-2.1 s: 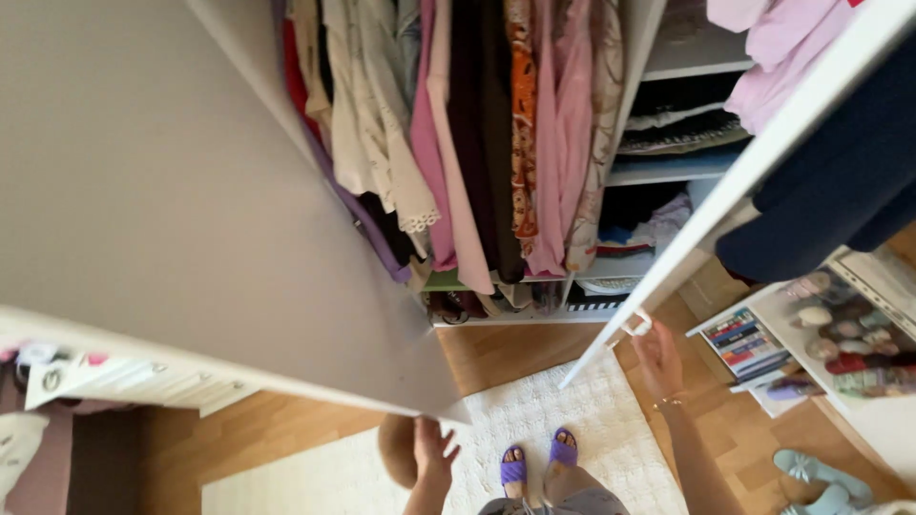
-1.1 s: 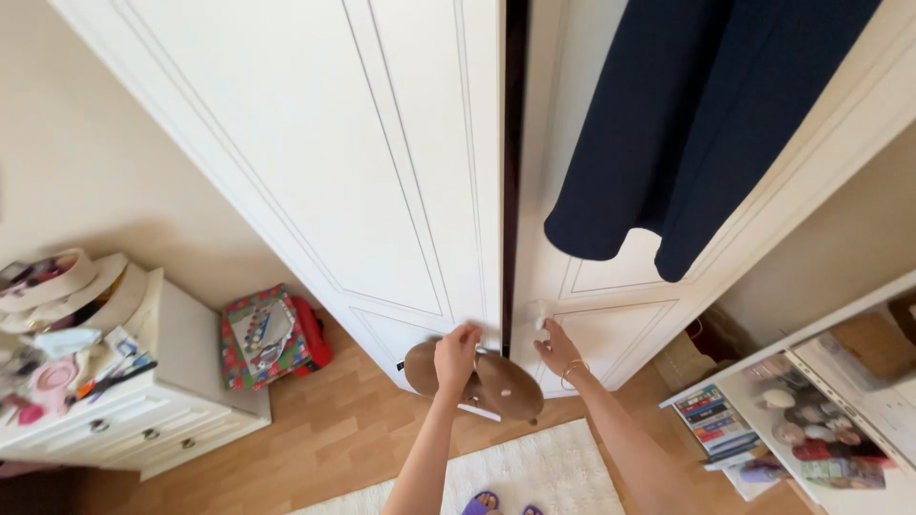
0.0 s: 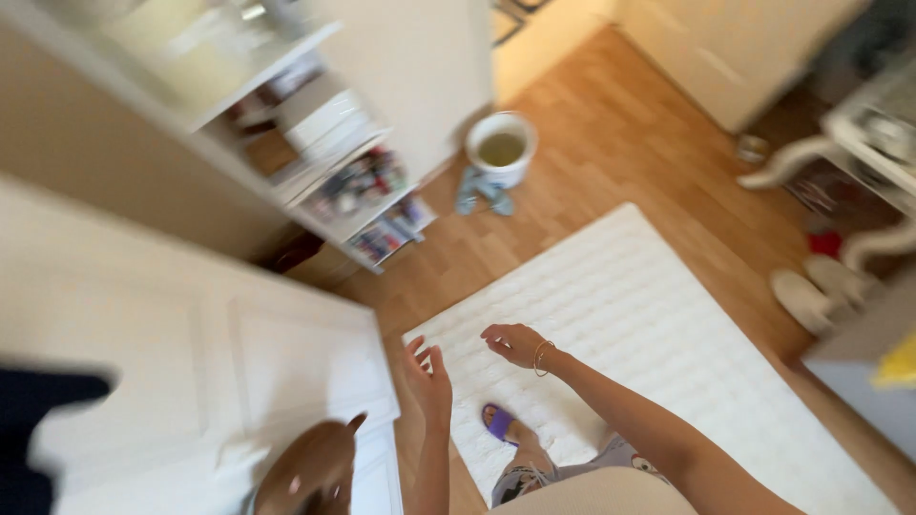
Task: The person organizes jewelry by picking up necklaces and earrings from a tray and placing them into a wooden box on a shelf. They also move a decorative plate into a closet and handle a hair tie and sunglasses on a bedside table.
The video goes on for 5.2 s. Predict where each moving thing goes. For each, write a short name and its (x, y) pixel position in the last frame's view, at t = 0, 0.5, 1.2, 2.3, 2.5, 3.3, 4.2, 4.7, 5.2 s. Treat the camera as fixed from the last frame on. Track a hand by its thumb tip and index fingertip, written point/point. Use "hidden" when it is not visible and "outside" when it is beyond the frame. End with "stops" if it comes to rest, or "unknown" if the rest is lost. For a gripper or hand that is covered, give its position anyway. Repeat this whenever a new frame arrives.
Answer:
left hand: (435, 348)/(419, 338) (767, 305)/(761, 303) (876, 223)/(867, 224) outside outside outside outside outside outside
right hand: (491, 344)/(485, 338) (762, 354)/(755, 346) (890, 319)/(885, 314) outside outside outside outside outside outside

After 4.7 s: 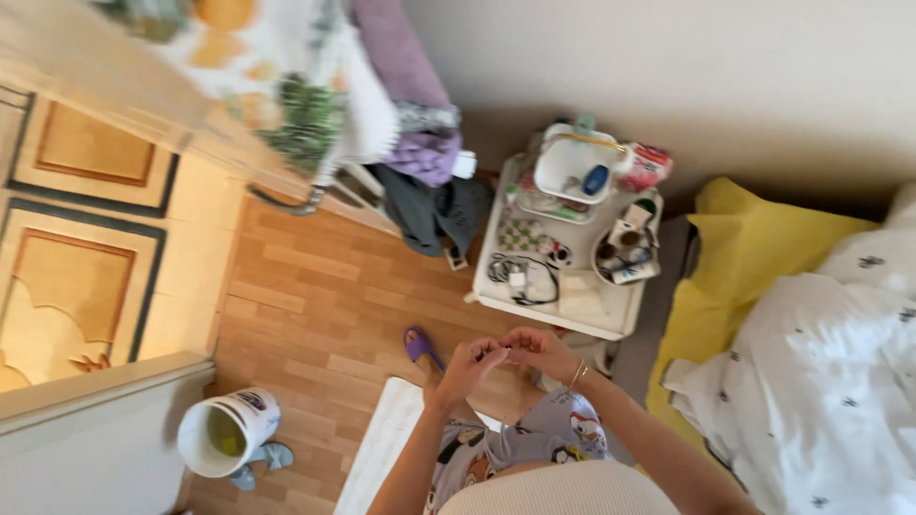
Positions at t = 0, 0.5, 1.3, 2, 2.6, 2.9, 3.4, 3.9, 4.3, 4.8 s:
thin chain necklace: (505, 348) (359, 297) (418, 281) (489, 257) (464, 293) (453, 303) (378, 323) (186, 330) outside outside
small silver earrings: (512, 322) (370, 278) (405, 274) hidden hidden hidden hidden hidden hidden hidden
silver jewelry piece: (570, 182) (570, 182) (570, 182) (570, 182) (566, 188) (563, 186) hidden hidden hidden outside
left hand: (504, 353)/(503, 360) (340, 317)/(342, 323) (418, 293)/(428, 298) (486, 257)/(482, 271) (459, 300)/(456, 316) (456, 299)/(455, 314) (377, 321)/(383, 334) (152, 372)/(162, 384) outside outside
right hand: (511, 356)/(503, 346) (395, 277)/(394, 269) (440, 272)/(427, 261) (526, 239)/(517, 241) (562, 189)/(565, 191) (554, 191)/(560, 194) (463, 272)/(463, 272) (209, 332)/(200, 333) (7, 343)/(21, 343) outside

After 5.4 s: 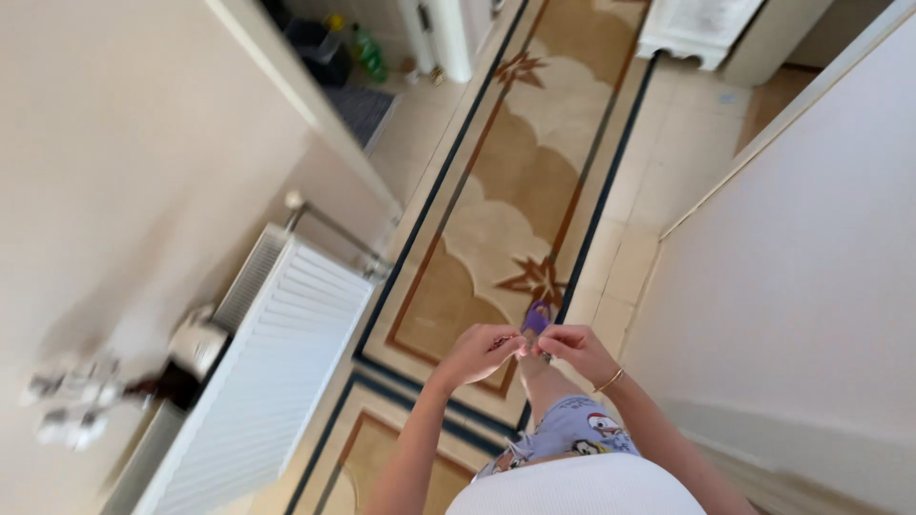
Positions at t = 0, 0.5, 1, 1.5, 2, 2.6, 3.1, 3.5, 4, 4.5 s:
thin chain necklace: (531, 343) (571, 102) outside outside outside outside outside outside outside outside
silver jewelry piece: (631, 321) (595, 83) outside outside outside outside outside hidden hidden hidden
left hand: (521, 345)/(520, 353) (556, 98)/(551, 111) outside outside outside outside outside outside outside outside
right hand: (545, 343)/(538, 351) (588, 107)/(586, 118) outside outside outside outside outside outside outside outside

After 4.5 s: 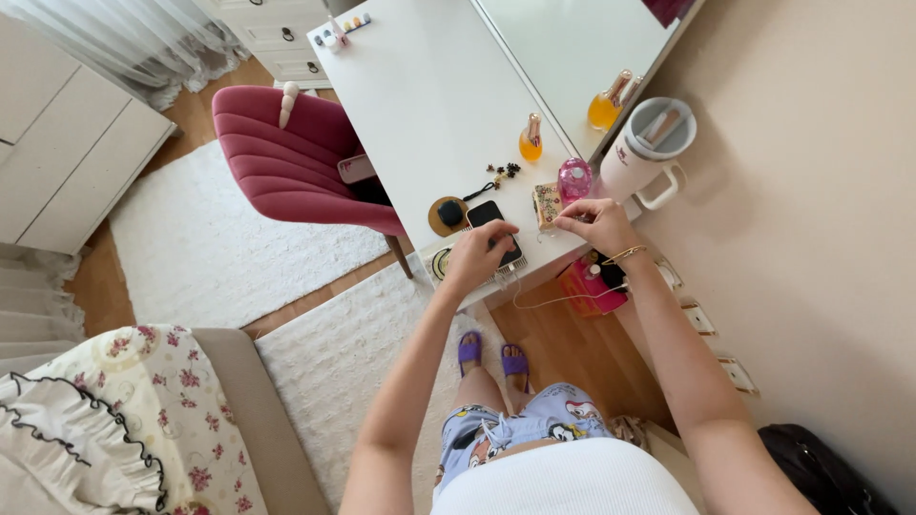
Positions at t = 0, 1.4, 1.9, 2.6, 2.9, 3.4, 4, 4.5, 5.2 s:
thin chain necklace: (537, 233) (503, 170) (517, 174) (518, 174) (516, 173) (530, 169) (559, 197) (546, 191) (540, 290)
left hand: (510, 241)/(515, 232) (456, 157)/(456, 153) (464, 163)/(464, 158) (468, 162)/(468, 157) (473, 163)/(472, 161) (515, 150)/(516, 144) (553, 196)/(562, 193) (548, 186)/(551, 179) (545, 286)/(544, 282)
right hand: (558, 223)/(560, 219) (552, 180)/(556, 181) (555, 198)/(560, 198) (567, 201)/(568, 193) (552, 195)/(554, 189) (548, 187)/(549, 181) (574, 302)/(575, 298) (557, 352)/(558, 347) (570, 503)/(573, 494)

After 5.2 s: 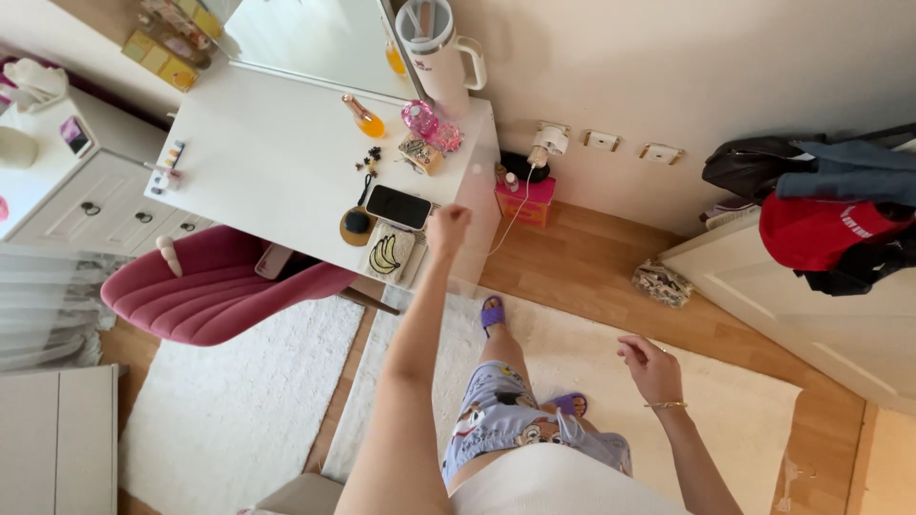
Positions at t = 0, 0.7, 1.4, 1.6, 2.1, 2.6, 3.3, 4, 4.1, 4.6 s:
thin chain necklace: (467, 217) (416, 149) (411, 142) (402, 123) (634, 275) outside outside outside outside outside
left hand: (467, 211)/(465, 209) (416, 148)/(408, 140) (406, 137)/(402, 136) (402, 115)/(397, 114) (589, 187)/(581, 181) outside outside outside outside outside
right hand: (624, 348)/(622, 339) (543, 276)/(540, 273) (545, 264)/(542, 259) (558, 273)/(554, 268) (675, 351)/(673, 340) outside outside outside outside outside

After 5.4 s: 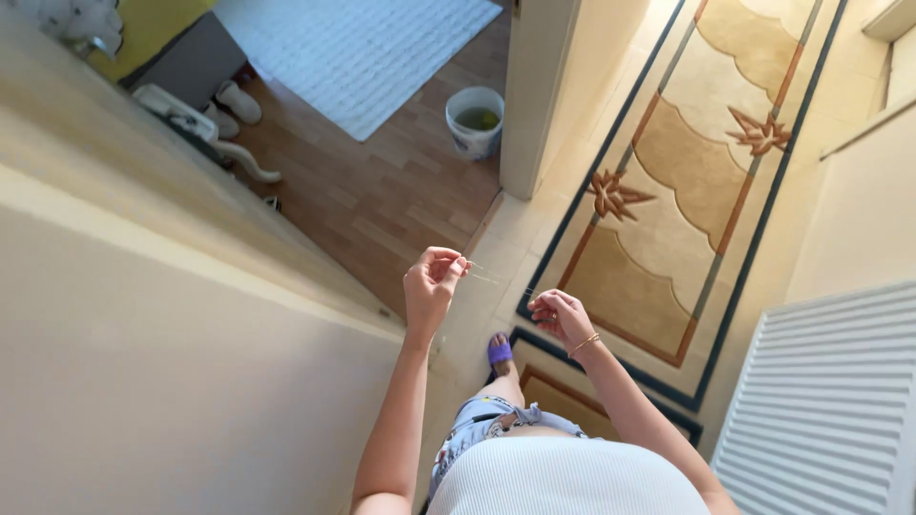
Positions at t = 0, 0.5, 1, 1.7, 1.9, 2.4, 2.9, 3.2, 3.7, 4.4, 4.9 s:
thin chain necklace: (494, 279) (472, 106) outside outside outside outside outside outside outside outside outside
left hand: (460, 259)/(460, 258) (454, 58)/(454, 60) outside outside outside outside outside outside outside outside outside
right hand: (546, 296)/(539, 302) (485, 135)/(480, 142) outside outside outside outside outside outside outside outside outside

